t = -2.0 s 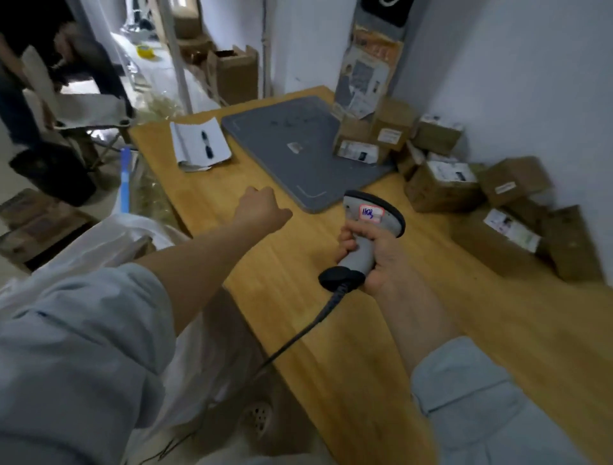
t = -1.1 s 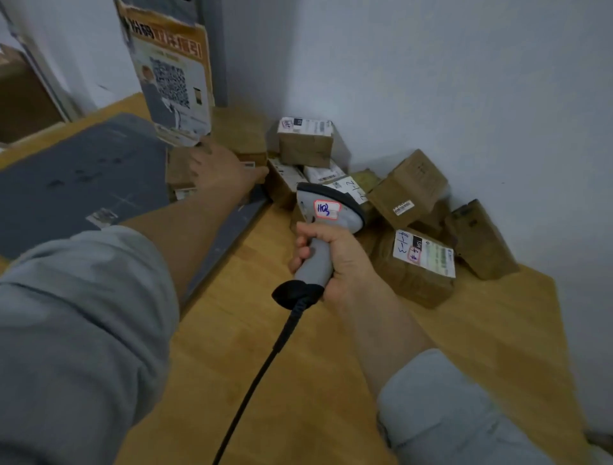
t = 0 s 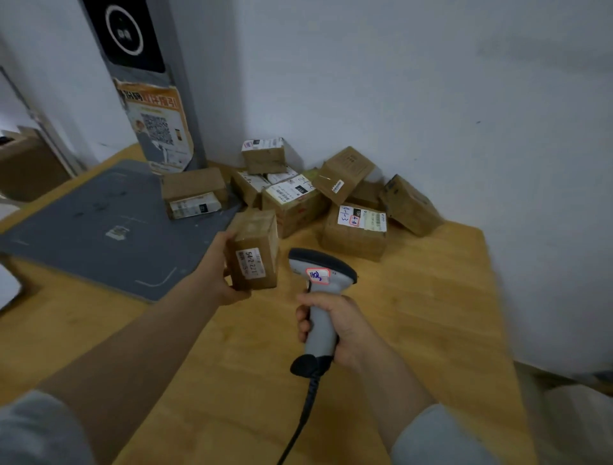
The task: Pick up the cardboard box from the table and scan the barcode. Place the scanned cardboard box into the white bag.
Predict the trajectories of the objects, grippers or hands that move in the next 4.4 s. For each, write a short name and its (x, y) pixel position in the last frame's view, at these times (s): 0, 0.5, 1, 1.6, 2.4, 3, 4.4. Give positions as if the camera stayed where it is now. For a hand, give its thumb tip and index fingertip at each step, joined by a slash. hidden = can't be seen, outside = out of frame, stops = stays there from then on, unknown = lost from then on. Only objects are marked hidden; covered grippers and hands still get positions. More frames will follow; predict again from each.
grey corded barcode scanner: (321, 305) (324, 355) (322, 353) (325, 331) (304, 335) outside (244, 226)
cardboard box marked 4-2-21: (254, 249) (231, 271) (219, 275) (222, 274) (206, 278) outside hidden
left hand: (247, 236)/(248, 255) (194, 266)/(230, 292) (171, 270)/(214, 295) (173, 266)/(211, 290) (149, 273)/(197, 295) outside (178, 222)/(171, 220)
right hand: (291, 304)/(298, 305) (284, 354)/(293, 359) (281, 349)/(292, 357) (291, 310)/(303, 324) (268, 312)/(276, 323) outside (225, 219)/(228, 222)

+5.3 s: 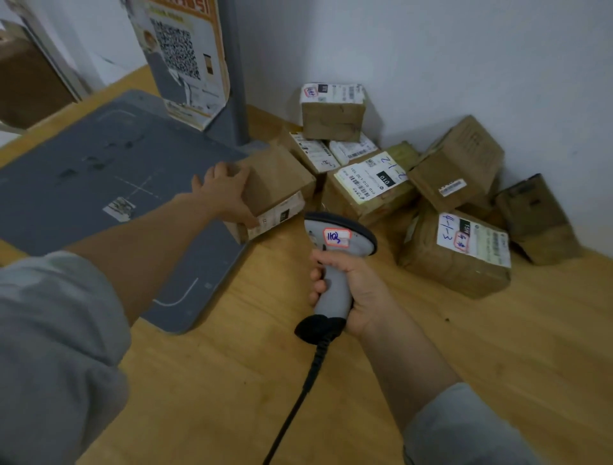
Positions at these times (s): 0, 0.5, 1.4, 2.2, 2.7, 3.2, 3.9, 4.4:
grey corded barcode scanner: (335, 270) outside hidden hidden hidden outside outside (586, 330)
flat cardboard box with side label: (268, 190) (289, 308) outside hidden hidden outside stops
brown cardboard box with red-stamped label: (456, 163) (456, 163) (456, 163) (456, 163) (456, 163) (456, 163) (456, 163) (477, 152)
left hand: (258, 225)/(244, 162) (281, 332)/(246, 289) outside unknown
right hand: (303, 258)/(313, 262) outside unknown

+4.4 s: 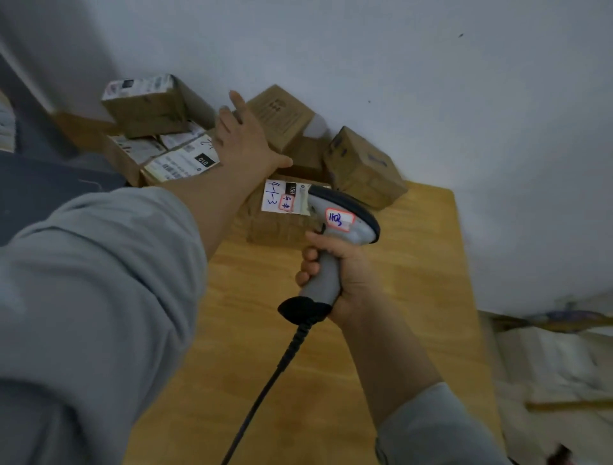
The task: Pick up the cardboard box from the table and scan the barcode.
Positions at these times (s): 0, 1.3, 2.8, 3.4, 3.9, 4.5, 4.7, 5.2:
grey corded barcode scanner: (331, 249) outside outside outside outside outside outside outside
brown cardboard box with red-stamped label: (278, 117) (231, 400) (132, 392) outside hidden hidden hidden hidden
left hand: (289, 158)/(229, 91) outside/(165, 364) outside/(97, 419) outside unknown
right hand: (298, 238)/(306, 241) outside outside outside unknown

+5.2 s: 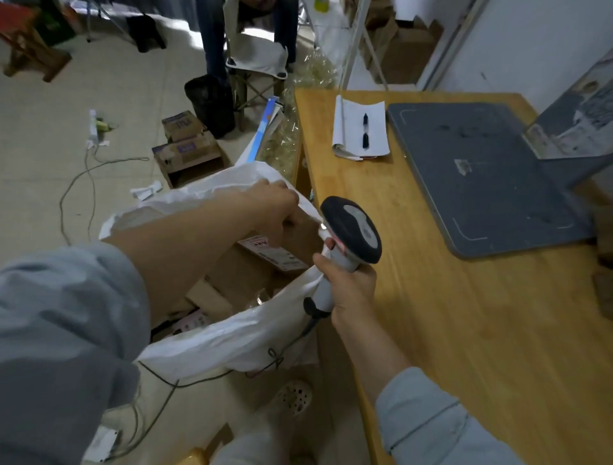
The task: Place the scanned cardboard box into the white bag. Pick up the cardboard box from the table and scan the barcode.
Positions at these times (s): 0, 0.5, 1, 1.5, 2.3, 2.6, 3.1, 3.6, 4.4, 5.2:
grey corded barcode scanner: (343, 249) (350, 266) (355, 293) (405, 328) outside outside outside outside outside outside
brown cardboard box with red-stamped label: (285, 244) (288, 256) (282, 262) (279, 279) stops
long taped cardboard box marked 2-1-2: outside outside outside outside outside outside (567, 324) (507, 354) (546, 319) (536, 319)
left hand: (280, 241)/(298, 223) (274, 247)/(303, 236) (268, 255)/(282, 243) (323, 231)/(334, 222) outside outside (562, 314)/(610, 278) (548, 367)/(517, 356) (541, 374)/(526, 280) (513, 363)/(487, 271)
right hand: (315, 256)/(333, 247) (322, 279)/(339, 262) (327, 306)/(348, 290) (372, 327)/(378, 317) outside outside outside outside/(609, 436) outside outside

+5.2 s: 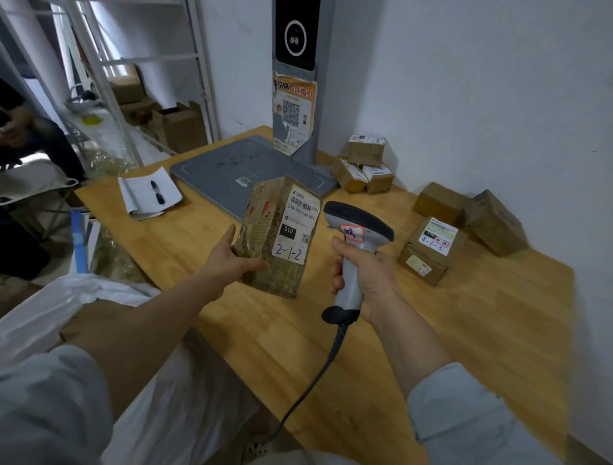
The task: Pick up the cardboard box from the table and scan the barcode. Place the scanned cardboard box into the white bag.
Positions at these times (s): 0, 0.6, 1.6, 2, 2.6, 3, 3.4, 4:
grey corded barcode scanner: (352, 255) (217, 313) (157, 340) (183, 323) (366, 176) (383, 165) (384, 181) (384, 200)
long taped cardboard box marked 2-1-2: (278, 236) (19, 303) outside outside stops
left hand: (268, 265)/(235, 226) (45, 326)/outside outside (72, 312)/(54, 307) (315, 184)/(318, 181) (347, 168)/(345, 173) (356, 174)/(342, 180) (345, 205)/(341, 201)
right hand: (328, 241)/(338, 253) (189, 329)/(196, 330) (129, 359)/(141, 349) (153, 327)/(163, 340) (350, 170)/(353, 172) (369, 160)/(372, 161) (371, 175)/(374, 177) (363, 199)/(371, 200)

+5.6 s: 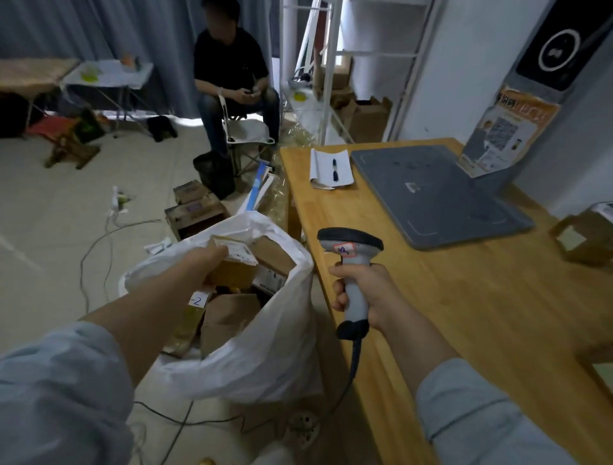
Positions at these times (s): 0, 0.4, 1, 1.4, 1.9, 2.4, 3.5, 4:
grey corded barcode scanner: (351, 274) (466, 266) outside outside outside outside (533, 284) (375, 258)
small cardboard box with white label: (233, 263) hidden hidden hidden hidden hidden hidden (243, 290)
small cardboard box labelled 070: (600, 221) (600, 221) (600, 221) outside (609, 235) (574, 258) (452, 217) (261, 206)
left hand: (225, 246)/(211, 258) (337, 213)/(320, 221) (590, 231)/(565, 214) outside/(590, 192) (589, 257)/(584, 216) (550, 291)/(548, 234) (434, 258)/(421, 198) (268, 218)/(235, 193)
right hand: (326, 272)/(331, 278) (439, 251)/(444, 255) outside outside outside outside (489, 258)/(501, 270) (346, 253)/(355, 257)

